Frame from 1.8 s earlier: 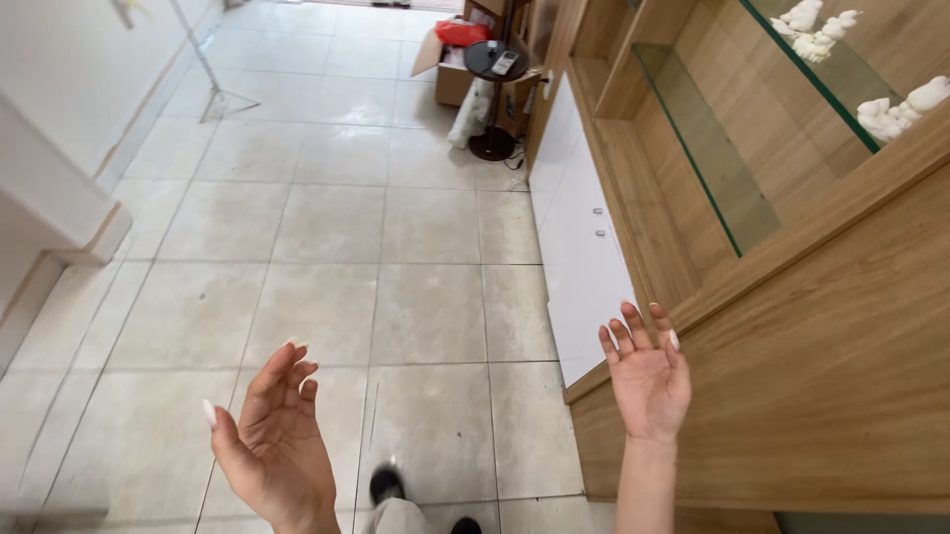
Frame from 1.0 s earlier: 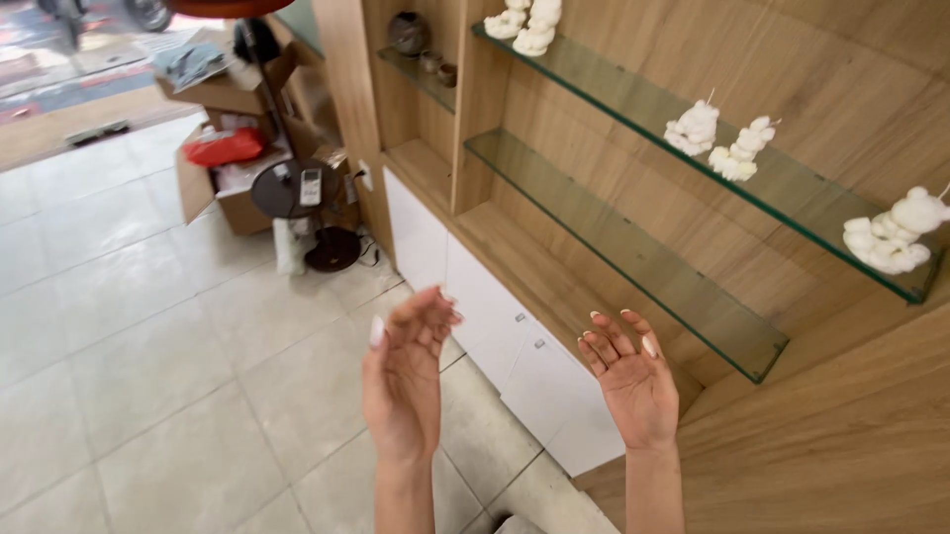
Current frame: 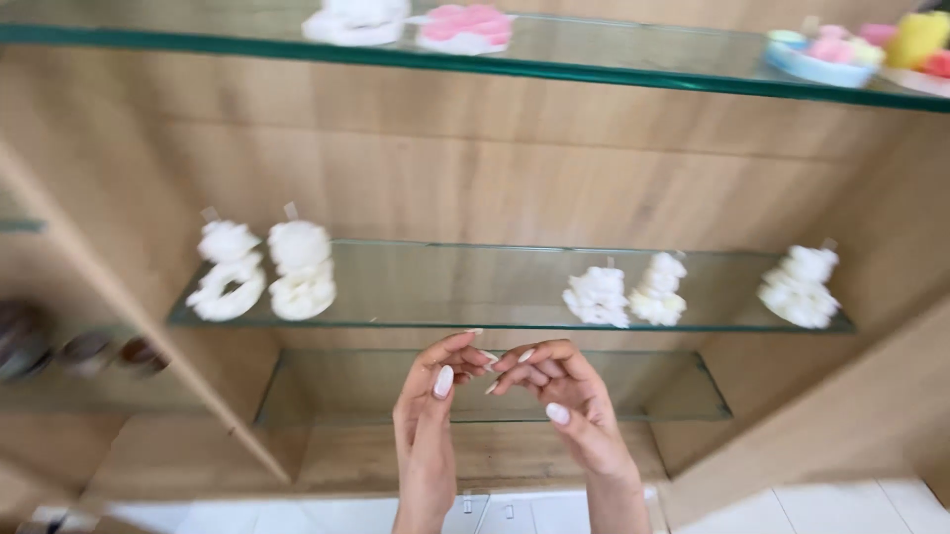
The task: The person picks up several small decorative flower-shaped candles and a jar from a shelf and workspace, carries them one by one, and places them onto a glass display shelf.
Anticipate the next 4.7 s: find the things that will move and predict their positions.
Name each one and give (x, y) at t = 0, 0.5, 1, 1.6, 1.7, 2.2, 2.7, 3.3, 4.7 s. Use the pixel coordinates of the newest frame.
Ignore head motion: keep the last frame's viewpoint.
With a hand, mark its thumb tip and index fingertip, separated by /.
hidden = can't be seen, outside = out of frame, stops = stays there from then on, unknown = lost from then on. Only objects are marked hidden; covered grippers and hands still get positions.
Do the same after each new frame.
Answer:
pink and yellow flower candle: (914, 56) (914, 56) (914, 56) (912, 42) (927, 40) (901, 376) outside outside outside
left hand: (445, 377)/(471, 343) (518, 382)/(562, 369) (634, 395)/(669, 381) (688, 383)/(713, 380) (689, 389)/(714, 386) (676, 442)/(726, 435) (783, 514)/outside outside outside
right hand: (555, 414)/(529, 363) (796, 342)/(825, 314) (900, 60)/(935, 50) (838, 47)/(914, 36) (853, 51)/(934, 26) (824, 410)/outside outside outside outside

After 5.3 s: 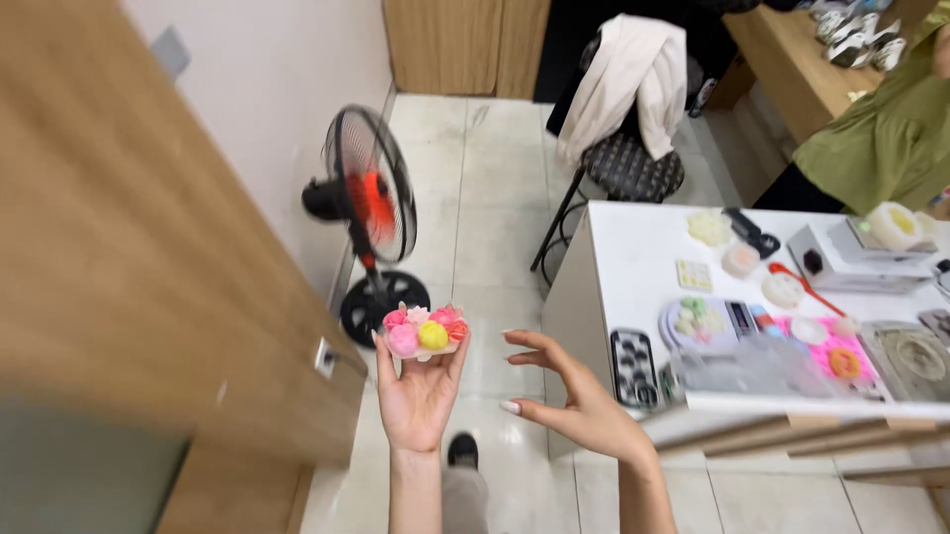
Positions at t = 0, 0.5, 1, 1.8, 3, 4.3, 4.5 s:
pink and yellow flower candle: (425, 332) (460, 124) (478, 27) outside outside outside outside
left hand: (369, 336)/(409, 306) (425, 116)/(453, 104) (454, 21)/(472, 16) outside outside outside outside
right hand: (509, 411)/(508, 334) (544, 135)/(552, 108) (528, 15)/outside outside outside outside outside

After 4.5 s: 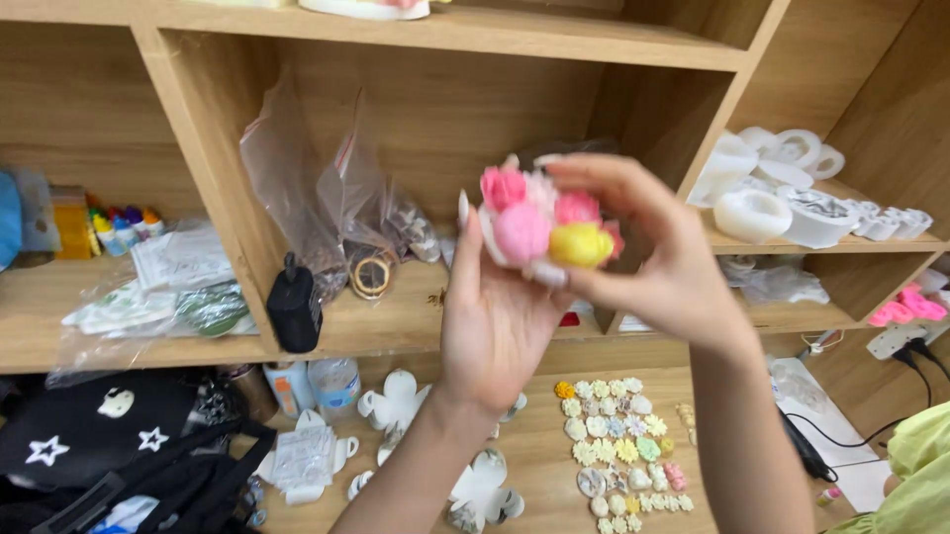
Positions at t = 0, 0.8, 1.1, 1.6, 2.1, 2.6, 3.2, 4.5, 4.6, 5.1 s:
pink and yellow flower candle: (546, 224) outside (532, 5) (522, 9) (518, 6) (516, 4) (527, 7) hidden hidden hidden
left hand: (461, 215)/(529, 175) (431, 160)/(486, 142) (430, 175)/(481, 157) (439, 191)/(487, 176) (458, 206)/(500, 193) (459, 227)/(497, 214) (408, 277)/(450, 251) outside outside unknown
right hand: (557, 276)/(557, 166) (528, 11)/outside (530, 20)/outside (534, 32)/outside (527, 27)/outside (529, 26)/(535, 14) outside/(650, 5) unknown

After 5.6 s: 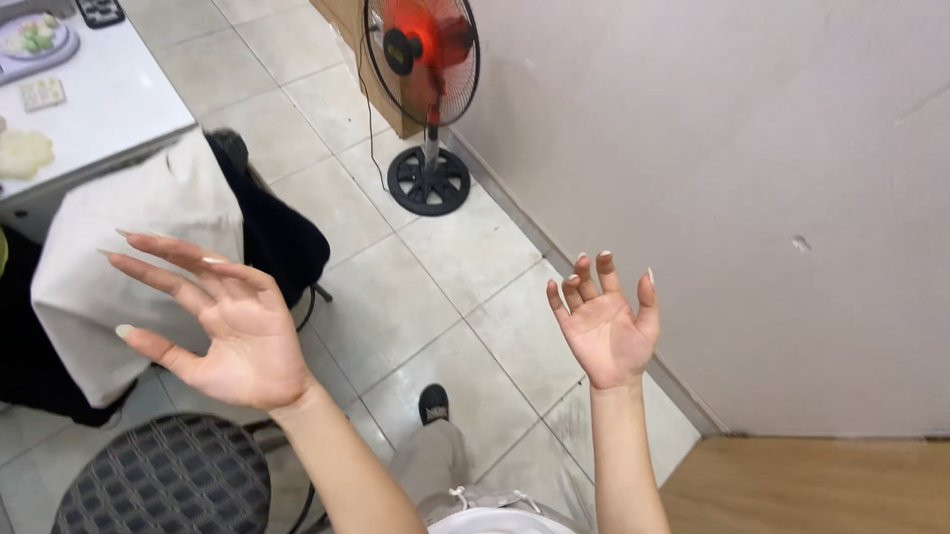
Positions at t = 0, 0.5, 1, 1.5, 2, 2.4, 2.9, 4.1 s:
left hand: (124, 336)/(128, 273) (141, 52)/(139, 3) outside outside outside outside outside outside
right hand: (657, 278)/(616, 261) (641, 27)/(615, 24) outside outside outside outside outside outside

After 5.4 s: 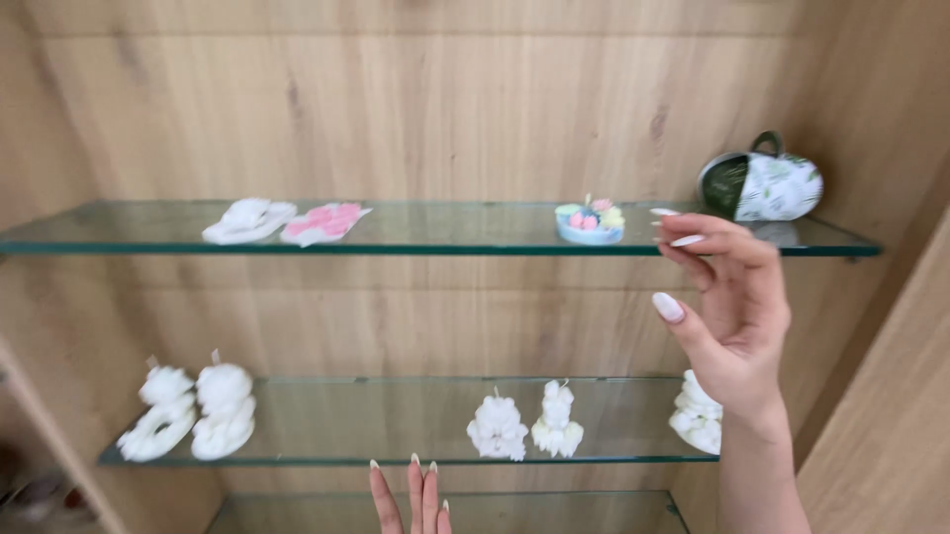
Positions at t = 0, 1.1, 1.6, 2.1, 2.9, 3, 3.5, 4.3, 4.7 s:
green and white leaf-print gift box: (762, 184) (762, 184) (762, 184) (749, 198) (748, 270) (727, 385) outside outside outside
right hand: (671, 296)/(706, 252) outside/(624, 532) outside (760, 210)/(798, 150) (761, 319)/(897, 231) (742, 468)/(870, 341) outside unknown

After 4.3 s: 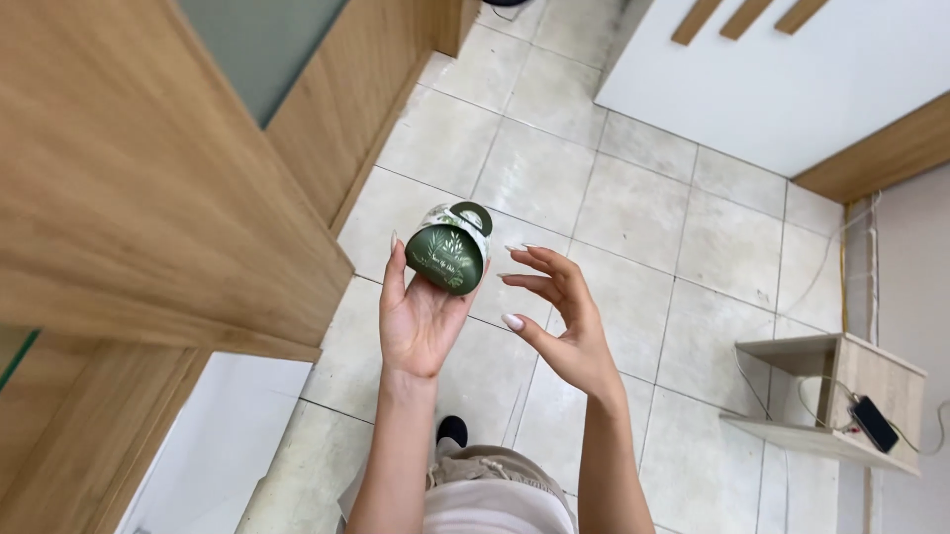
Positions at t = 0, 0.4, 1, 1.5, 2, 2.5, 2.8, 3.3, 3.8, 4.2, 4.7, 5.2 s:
green and white leaf-print gift box: (448, 251) (492, 76) outside outside outside outside outside outside outside outside outside outside
left hand: (392, 241)/(447, 224) (461, 59)/(476, 56) outside outside outside outside outside outside outside outside outside outside
right hand: (505, 321)/(531, 248) (523, 91)/(552, 39) outside outside outside outside outside outside outside outside outside outside

